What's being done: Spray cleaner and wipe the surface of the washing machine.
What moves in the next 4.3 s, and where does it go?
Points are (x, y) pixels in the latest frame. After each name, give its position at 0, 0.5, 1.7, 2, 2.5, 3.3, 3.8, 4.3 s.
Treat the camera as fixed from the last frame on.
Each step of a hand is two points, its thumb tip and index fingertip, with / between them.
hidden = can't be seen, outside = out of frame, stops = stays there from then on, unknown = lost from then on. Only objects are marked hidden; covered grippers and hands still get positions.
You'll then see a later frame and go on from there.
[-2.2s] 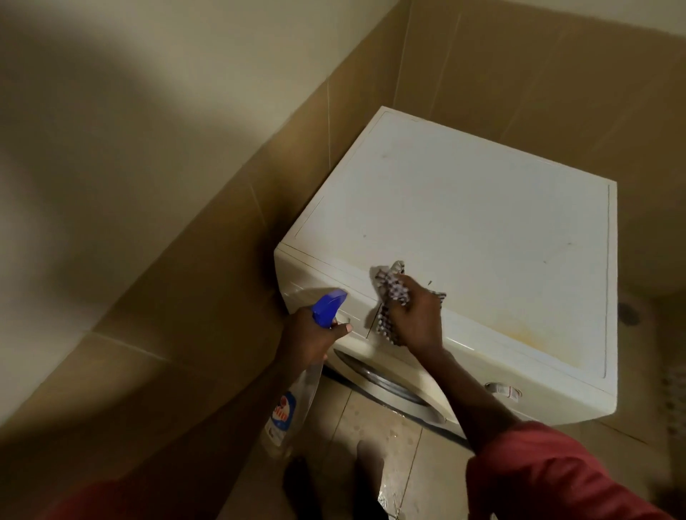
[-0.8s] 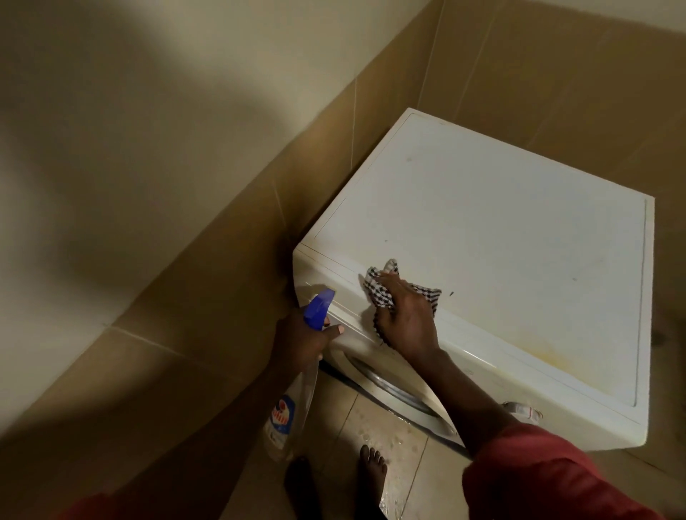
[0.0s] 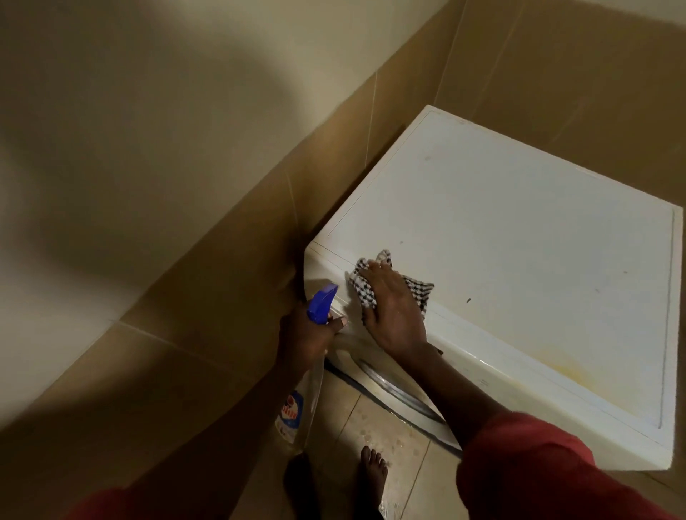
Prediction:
clear spray bottle with blue nozzle: (307, 381) (293, 382) (261, 377) (273, 379) (273, 384) (284, 348) (309, 346) (327, 359)
black-and-white checkered cloth: (377, 282) (363, 285) (317, 255) (358, 283) (407, 315) (392, 314) (391, 314) (440, 329)
left hand: (344, 321)/(328, 319) (328, 322)/(315, 324) (298, 318)/(284, 319) (307, 321)/(294, 320) (304, 321)/(291, 326) (320, 310)/(302, 300) (348, 326)/(337, 309) (373, 344)/(362, 322)
right hand: (366, 302)/(363, 273) (359, 305)/(349, 280) (316, 271)/(305, 245) (357, 298)/(353, 261) (403, 332)/(409, 292) (388, 321)/(395, 297) (384, 318)/(389, 297) (443, 329)/(450, 309)

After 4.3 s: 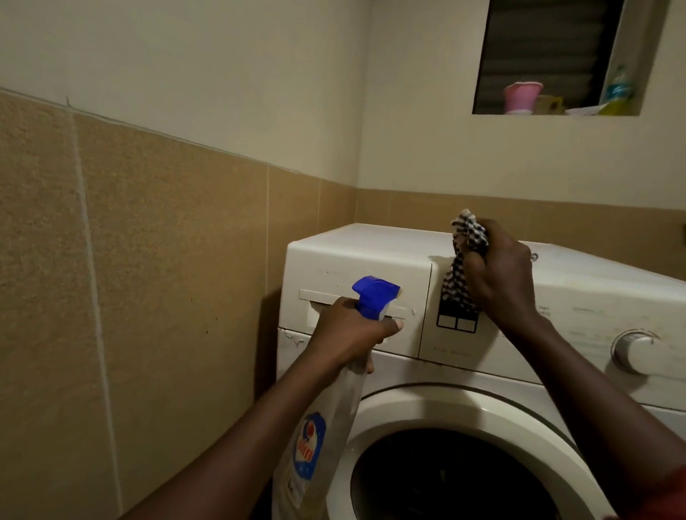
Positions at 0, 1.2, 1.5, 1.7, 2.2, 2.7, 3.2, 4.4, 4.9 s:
clear spray bottle with blue nozzle: (334, 402) (264, 429) (249, 430) (248, 434) (239, 435) (242, 422) (238, 435) (238, 432) (240, 427)
black-and-white checkered cloth: (464, 257) (403, 330) (391, 333) (384, 339) (360, 333) (349, 295) (325, 308) (356, 271) (304, 270)
left hand: (399, 318)/(373, 314) (308, 338)/(299, 345) (297, 341)/(287, 343) (294, 344)/(285, 347) (284, 343)/(274, 346) (285, 333)/(275, 334) (280, 341)/(269, 343) (282, 333)/(271, 347) (278, 327)/(267, 338)
right hand: (468, 245)/(463, 221) (401, 360)/(383, 330) (391, 364)/(367, 340) (387, 379)/(358, 344) (360, 369)/(335, 338) (335, 313)/(318, 295) (318, 333)/(298, 310) (359, 286)/(341, 264) (301, 288)/(290, 268)

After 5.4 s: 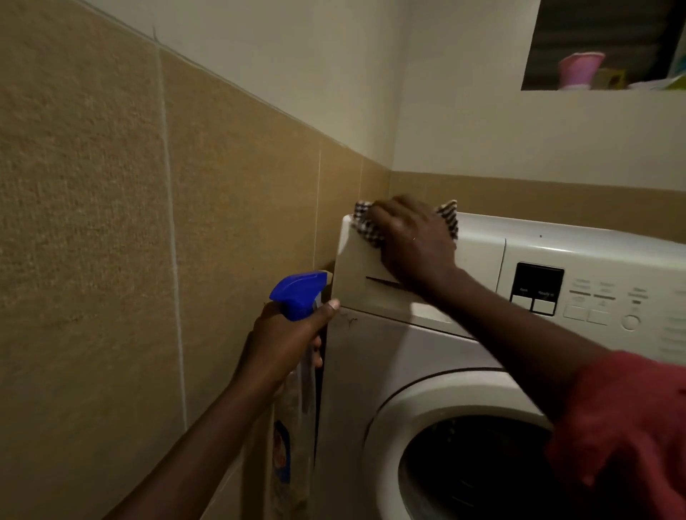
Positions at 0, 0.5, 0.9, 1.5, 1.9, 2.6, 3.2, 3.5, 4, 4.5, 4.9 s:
clear spray bottle with blue nozzle: (295, 399) (303, 395) (306, 401) (313, 406) (305, 400) (302, 396) (292, 402) (305, 407) (405, 397) (463, 403) (444, 433)
black-and-white checkered cloth: (391, 220) (461, 261) (486, 291) (466, 315) (403, 307) (362, 275) (383, 229) (462, 267) (559, 309) (672, 325) (658, 320)
left hand: (333, 300)/(320, 314) (342, 308)/(331, 323) (347, 314)/(335, 329) (355, 313)/(345, 326) (351, 307)/(340, 321) (346, 304)/(333, 316) (337, 307)/(326, 319) (354, 323)/(343, 335) (472, 297)/(443, 305) (544, 310)/(504, 305) (524, 355)/(482, 337)
right hand: (387, 233)/(373, 218) (470, 287)/(446, 257) (493, 319)/(470, 289) (467, 343)/(450, 313) (406, 327)/(387, 307) (372, 286)/(361, 264) (403, 238)/(386, 222) (485, 285)/(464, 261) (554, 336)/(558, 287) (668, 356)/outside (662, 343)/(678, 293)

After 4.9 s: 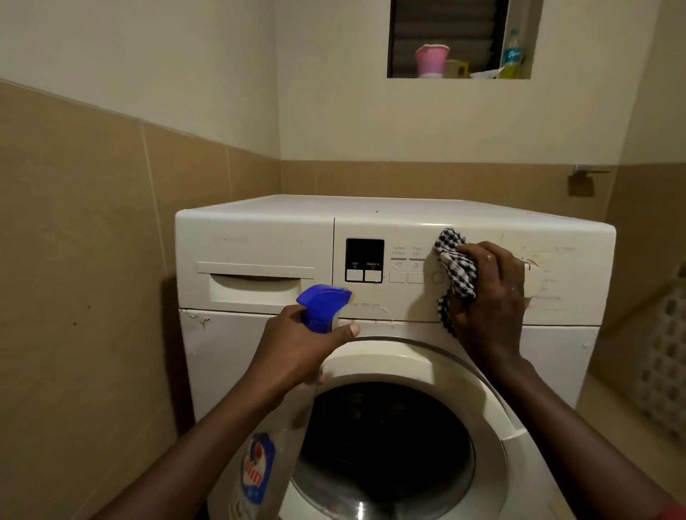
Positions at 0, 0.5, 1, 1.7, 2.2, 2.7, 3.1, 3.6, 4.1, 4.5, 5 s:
clear spray bottle with blue nozzle: (287, 413) (281, 406) (276, 405) (266, 415) (256, 411) (251, 404) (231, 412) (293, 396) (373, 370) (376, 387) (356, 394)
black-and-white checkered cloth: (457, 271) (404, 233) (349, 222) (379, 296) (365, 226) (346, 212) (303, 236) (383, 295) (538, 293) (552, 289) (409, 266)
left hand: (354, 322)/(325, 312) (333, 316)/(314, 313) (328, 306)/(310, 311) (318, 313)/(301, 318) (310, 307)/(294, 313) (301, 296)/(286, 304) (283, 301)/(266, 306) (349, 291)/(329, 297) (431, 268)/(400, 265) (443, 296)/(412, 291) (403, 304)/(381, 298)
right hand: (461, 290)/(466, 247) (413, 246)/(406, 207) (366, 232)/(352, 211) (392, 310)/(378, 293) (382, 252)/(370, 222) (371, 237)/(355, 212) (326, 258)/(305, 233) (401, 311)/(380, 283) (558, 317)/(542, 263) (565, 310)/(555, 254) (413, 283)/(418, 236)

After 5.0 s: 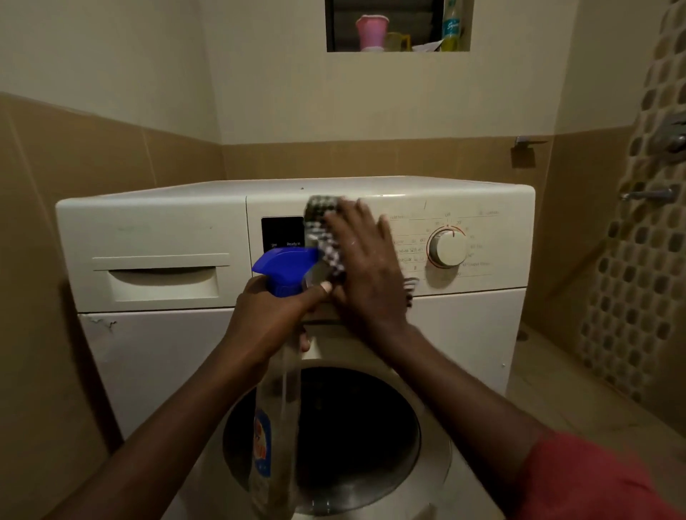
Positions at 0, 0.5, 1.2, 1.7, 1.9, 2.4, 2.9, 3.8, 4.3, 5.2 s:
clear spray bottle with blue nozzle: (279, 384) (263, 389) (236, 387) (240, 377) (247, 374) (274, 374) (267, 366) (360, 369) (331, 368) (346, 376)
black-and-white checkered cloth: (330, 242) (352, 272) (355, 203) (374, 245) (312, 247) (303, 236) (344, 272) (522, 250) (374, 255) (446, 212)
left hand: (324, 283)/(305, 279) (306, 288)/(294, 292) (280, 278)/(271, 280) (281, 269)/(273, 279) (293, 264)/(281, 274) (319, 270)/(306, 277) (319, 263)/(308, 272) (412, 283)/(391, 282) (360, 282)/(340, 277) (390, 284)/(370, 297)
right hand: (335, 260)/(337, 210) (356, 302)/(365, 244) (370, 223)/(371, 176) (381, 276)/(387, 214) (320, 271)/(315, 219) (317, 279)/(306, 231) (354, 299)/(347, 244) (531, 268)/(540, 208) (368, 290)/(387, 234) (462, 202)/(458, 166)

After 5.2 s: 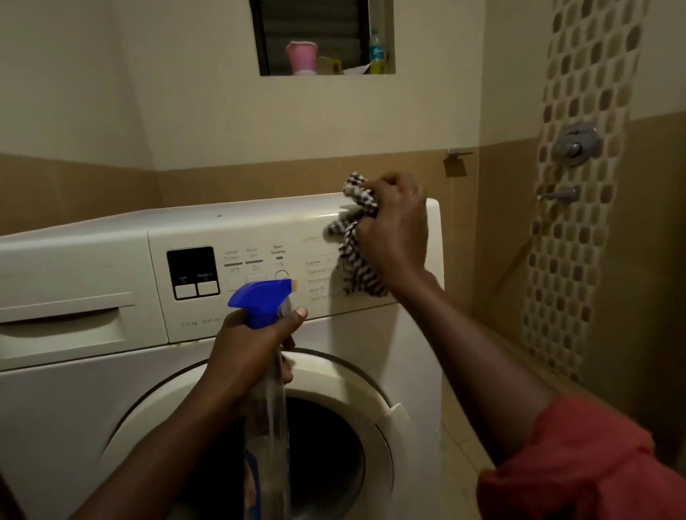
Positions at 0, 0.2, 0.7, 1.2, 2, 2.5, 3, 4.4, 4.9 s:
clear spray bottle with blue nozzle: (266, 407) (269, 406) (313, 388) (354, 379) (301, 415) (303, 411) (281, 401) (279, 423) (363, 328)
black-and-white checkered cloth: (357, 231) (396, 264) (390, 312) (479, 282) (442, 266) (421, 295) (428, 244) (421, 311) (478, 239)
left hand: (305, 307)/(291, 321) (305, 304)/(293, 317) (357, 283)/(336, 292) (400, 278)/(380, 279) (343, 316)/(323, 317) (343, 318)/(327, 322) (321, 304)/(306, 301) (319, 311)/(309, 315) (398, 228)/(387, 244)
right hand: (369, 219)/(362, 187) (402, 274)/(405, 231) (406, 332)/(392, 290) (495, 274)/(503, 238) (448, 278)/(457, 230) (422, 313)/(432, 260) (442, 247)/(446, 202) (428, 322)/(429, 276) (486, 226)/(484, 206)

